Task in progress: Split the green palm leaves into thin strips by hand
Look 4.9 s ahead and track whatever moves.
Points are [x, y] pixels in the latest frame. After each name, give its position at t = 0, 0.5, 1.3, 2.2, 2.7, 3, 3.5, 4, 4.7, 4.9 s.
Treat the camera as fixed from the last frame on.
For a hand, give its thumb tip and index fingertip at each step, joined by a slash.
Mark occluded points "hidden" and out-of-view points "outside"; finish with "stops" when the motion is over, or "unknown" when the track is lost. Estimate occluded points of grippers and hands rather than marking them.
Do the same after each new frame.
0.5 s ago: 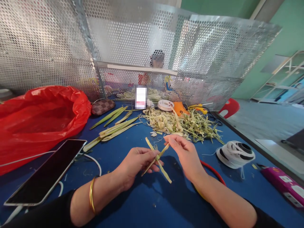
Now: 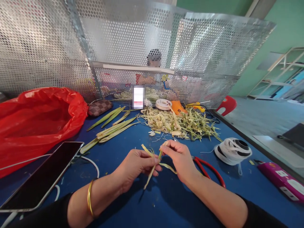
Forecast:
crossed palm leaf strips: [157, 161] [154, 147] [154, 151] [154, 154] [155, 159] [158, 162] [153, 148] [152, 150] [150, 147] [153, 149]
left hand: [161, 159]/[161, 161] [156, 152]/[157, 150] [156, 154]/[155, 148] [158, 149]/[157, 158] [162, 159]/[157, 169] [163, 167]/[158, 179] [155, 145]/[155, 152] [155, 148]/[159, 150] [154, 148]/[155, 147] [156, 151]/[157, 151]
right hand: [162, 146]/[164, 153] [155, 167]/[147, 162] [153, 173]/[150, 174] [160, 144]/[160, 152] [157, 152]/[156, 147] [157, 155]/[159, 162] [163, 143]/[159, 143] [159, 152]/[160, 159] [156, 151]/[156, 153] [156, 151]/[155, 155]

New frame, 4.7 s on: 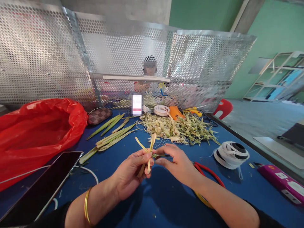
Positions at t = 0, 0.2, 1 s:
left hand: [153, 154]/[154, 154] [156, 157]/[156, 158] [156, 156]/[160, 156]

